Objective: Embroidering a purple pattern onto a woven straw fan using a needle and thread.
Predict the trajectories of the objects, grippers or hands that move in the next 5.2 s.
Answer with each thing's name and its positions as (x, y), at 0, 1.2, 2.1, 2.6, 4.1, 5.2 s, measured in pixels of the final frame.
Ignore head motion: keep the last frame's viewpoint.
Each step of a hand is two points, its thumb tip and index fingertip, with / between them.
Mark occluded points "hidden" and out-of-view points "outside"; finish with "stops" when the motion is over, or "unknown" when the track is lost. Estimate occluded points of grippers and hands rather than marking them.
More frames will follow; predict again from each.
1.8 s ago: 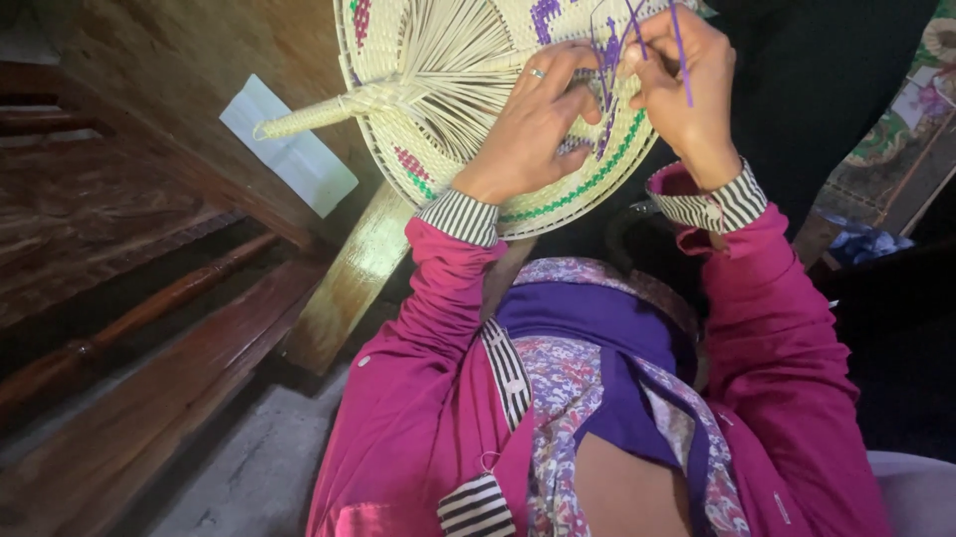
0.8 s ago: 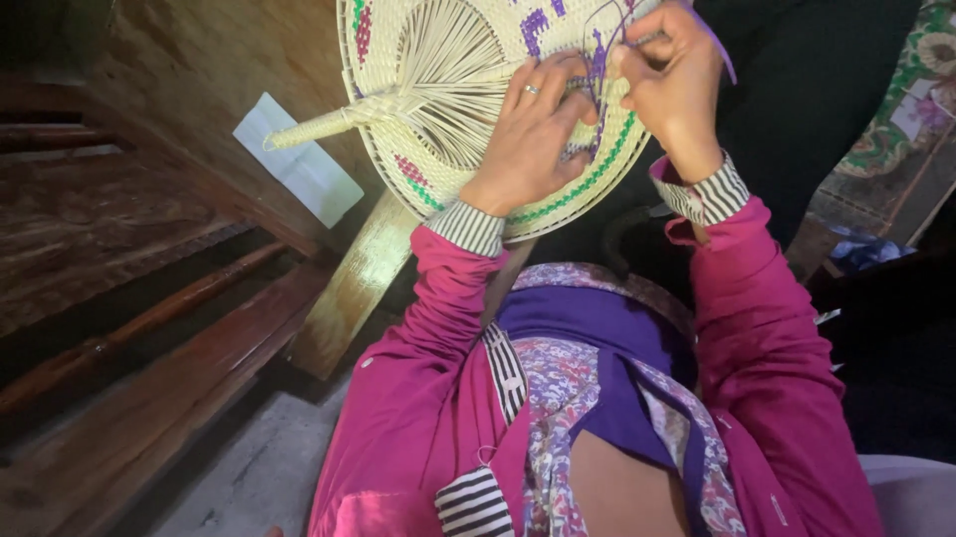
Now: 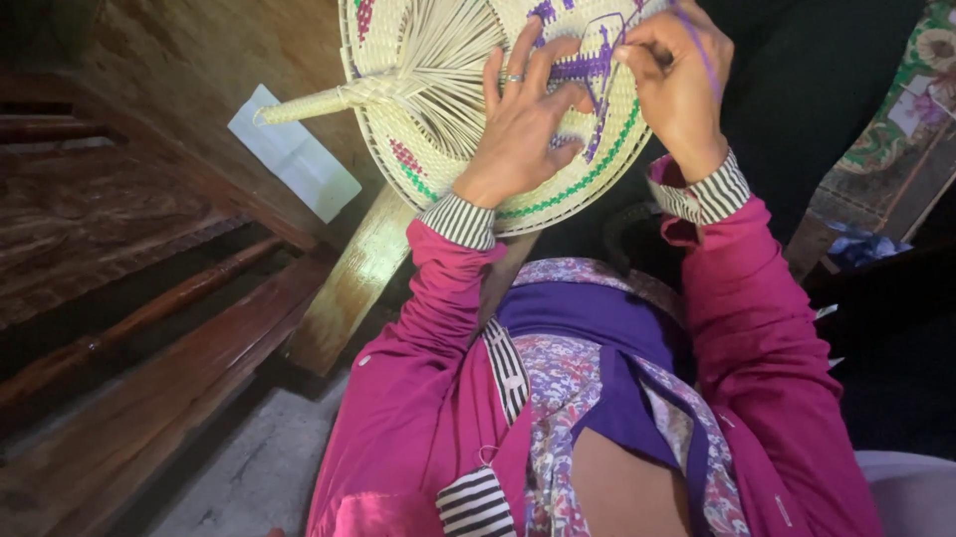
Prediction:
purple thread: (624, 21) (598, 51) (601, 68) (602, 64) (625, 22) (636, 67)
thin metal needle: (606, 92) (607, 191) (597, 216) (605, 238) hidden (608, 122)
left hand: (569, 146)/(576, 116) (577, 77)/(564, 39) (588, 75)/(586, 62) (595, 100)/(595, 95) (600, 125)/(589, 108) (598, 116)/(588, 103)
right hand: (622, 47)/(629, 47) (608, 208)/(602, 170) (592, 241)/(587, 193) (594, 204)/(584, 170) (662, 123)/(666, 112) (628, 119)/(624, 114)

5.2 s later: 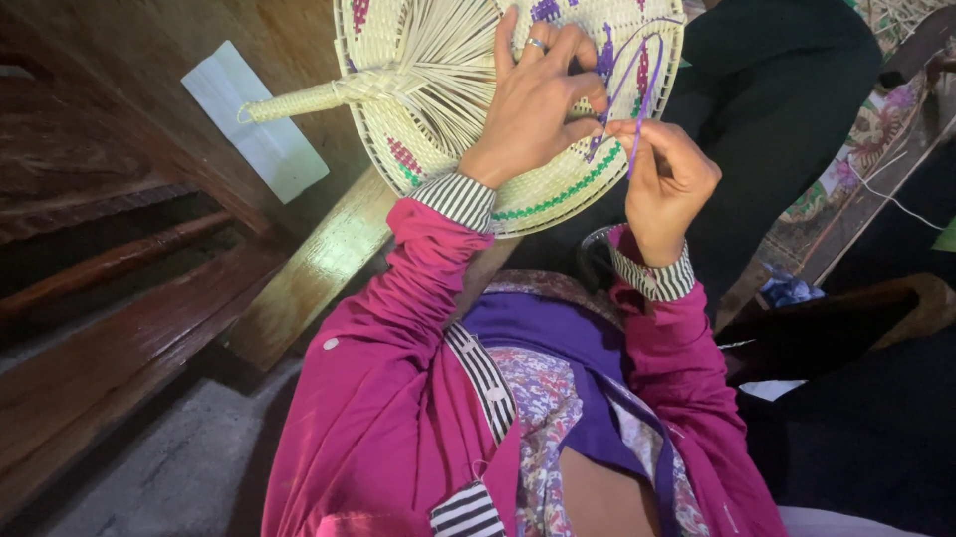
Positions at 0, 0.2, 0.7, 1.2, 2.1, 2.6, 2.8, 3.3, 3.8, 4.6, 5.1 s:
round woven straw fan: (505, 63) (505, 65) (489, 58) (481, 57) (492, 52) (488, 47) (489, 49) (488, 52) (503, 47) (489, 49) (492, 50)
purple thread: (647, 82) (659, 62) (629, 30) (599, 33) (597, 75) (561, 168) (559, 176) (564, 181) (549, 214) (600, 179) (591, 179)
thin metal needle: (609, 131) (614, 122) (598, 97) (582, 95) (541, 215) (520, 277) (530, 267) hidden hidden hidden hidden
left hand: (592, 126)/(587, 111) (593, 128)/(586, 114) (564, 124)/(572, 103) (545, 122)/(560, 99) (577, 115)/(594, 71) (580, 94)/(580, 86) (597, 83)/(578, 82) (603, 94)/(577, 97) (570, 131)/(578, 119) (590, 118)/(599, 81) (584, 122)/(600, 76)
right hand: (629, 133)/(627, 127) (632, 109)/(640, 92) (621, 78)/(628, 67) (595, 64)/(602, 57) (556, 181)/(592, 148) (516, 294)/(528, 236) (529, 291)/(514, 261) (543, 251)/(532, 217) (515, 330)/(494, 323) (583, 289)/(583, 288) (622, 348)/(624, 340)

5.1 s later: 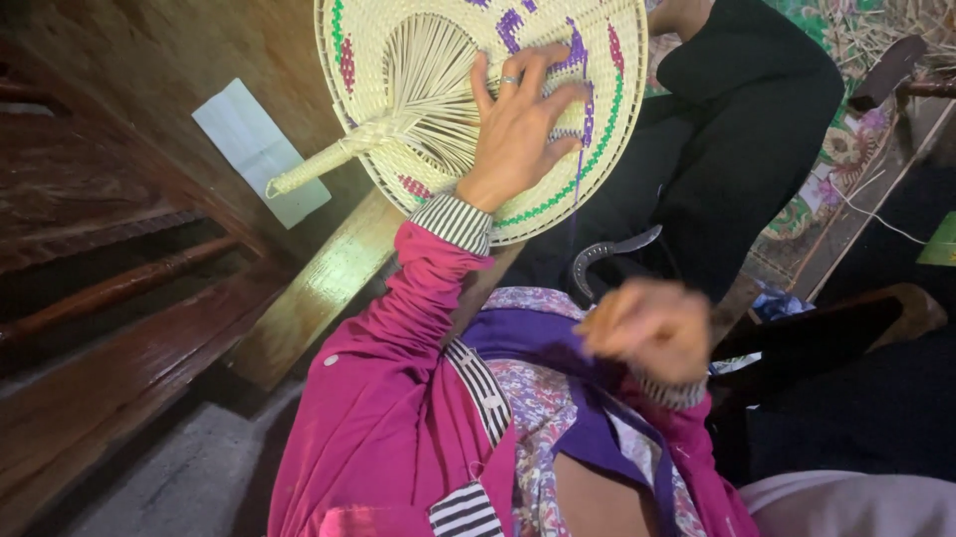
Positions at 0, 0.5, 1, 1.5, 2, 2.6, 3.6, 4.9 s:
round woven straw fan: (481, 82) (480, 102) (481, 97) stops
purple thread: (577, 194) (581, 183) (593, 178) (585, 192) (578, 212) (575, 218) (637, 260) (522, 165)
left hand: (571, 142)/(582, 101) (558, 109)/(577, 45) (561, 107)/(577, 50) (559, 101)/(579, 59) (561, 101)/(577, 83) (563, 99)/(577, 81) (552, 250)/(561, 217) (503, 186)/(503, 177)
right hand: (615, 350)/(615, 342) (575, 211)/(586, 179) (563, 202)/(586, 165) (585, 190)/(582, 189) (580, 203)/(576, 202) (578, 205)/(573, 202) (635, 226)/(625, 220) (615, 256)/(606, 245)

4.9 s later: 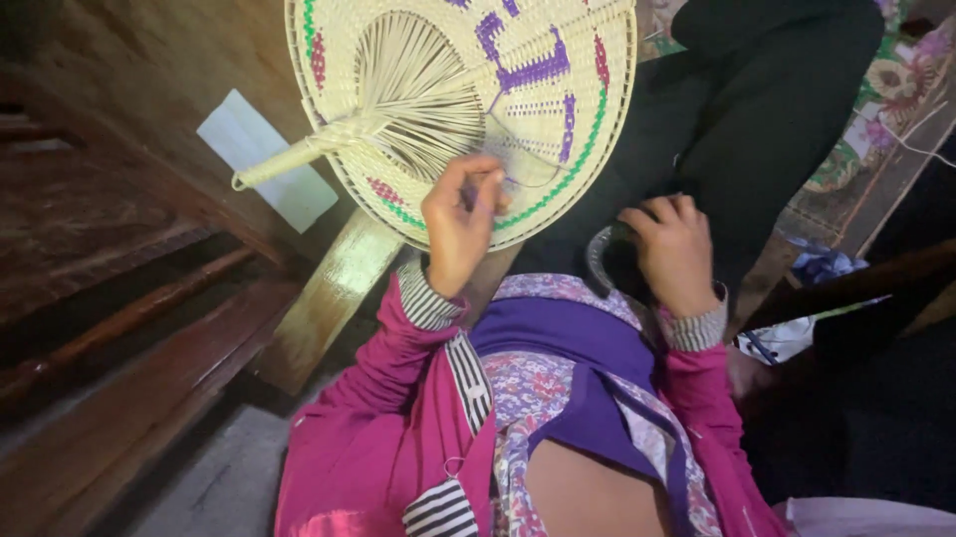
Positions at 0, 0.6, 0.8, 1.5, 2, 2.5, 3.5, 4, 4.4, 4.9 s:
purple thread: (515, 149) (504, 159) (502, 164) (453, 88) (517, 157) (533, 252) (570, 199) (522, 150) (570, 144) (595, 264)
curved metal sickle: (602, 243) (677, 152) (671, 152) (673, 159) (666, 152) (663, 236) stops
left hand: (497, 173)/(497, 163) (512, 195)/(512, 179) (514, 195)/(510, 182) (423, 95)/(423, 86) (493, 164)/(504, 149) (549, 231)/(563, 214) (563, 248)/(556, 226) (561, 216)/(556, 213) (576, 239)/(579, 238) (571, 265)/(568, 249)
right hand: (631, 233)/(621, 222) (608, 160)/(622, 154) (604, 163)/(620, 156) (605, 168)/(613, 162) (660, 232)/(675, 176) (658, 213)/(648, 187) (576, 231)/(566, 230) (571, 247)/(558, 228) (559, 264)/(565, 258) (557, 270)/(565, 266)

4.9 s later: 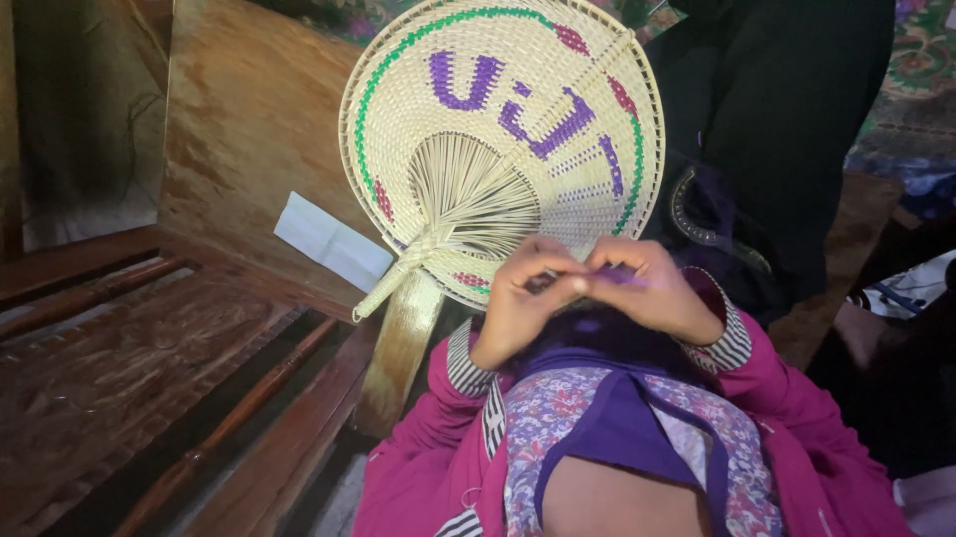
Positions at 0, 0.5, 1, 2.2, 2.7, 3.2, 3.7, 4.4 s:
round woven straw fan: (502, 152) (496, 148) (488, 173) (483, 179) (494, 161) (513, 151) (472, 153) (497, 168)
purple thread: (615, 276) (611, 175) (630, 143) (620, 107) (647, 80) (662, 74) (703, 92) (626, 84)
thin metal needle: hidden hidden hidden hidden hidden (645, 156) (632, 172) (597, 162)
left hand: (589, 285)/(583, 270) (523, 199)/(516, 157) (521, 229)/(502, 186) (559, 245)/(541, 178) (562, 227)/(552, 162) (594, 219)/(572, 168) (574, 197)/(535, 153) (593, 225)/(564, 184)
right hand: (581, 290)/(589, 284) (640, 237)/(642, 232) (629, 192)/(636, 183) (630, 168)/(633, 158) (671, 171)/(671, 163) (670, 136)/(686, 131) (686, 158)/(693, 161) (644, 125)/(653, 118)

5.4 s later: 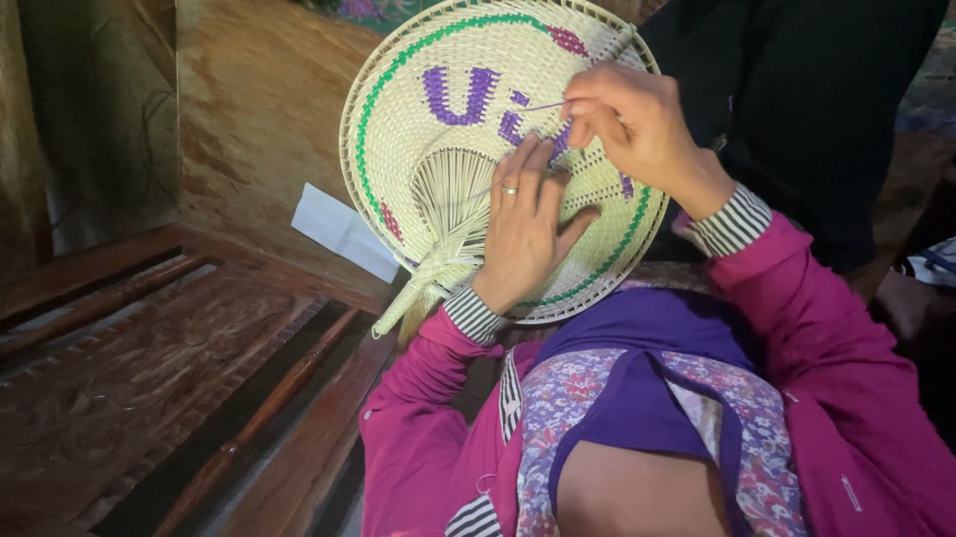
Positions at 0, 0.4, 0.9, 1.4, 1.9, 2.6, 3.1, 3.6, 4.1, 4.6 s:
purple thread: (538, 107) (458, 117) (459, 115) (476, 138) (533, 133) (478, 127) (467, 150) (468, 114) (463, 110) (463, 106)
thin metal needle: (568, 131) (556, 122) (549, 126) (534, 125) (557, 122) (561, 131) (561, 137) (543, 110) stops
right hand: (577, 104)/(569, 102) (576, 88)/(563, 92) (560, 95)/(556, 100) (548, 99)/(536, 100) (596, 93)/(601, 115) (598, 103)/(590, 113) (600, 113)/(588, 120) (570, 86)/(566, 90) stops

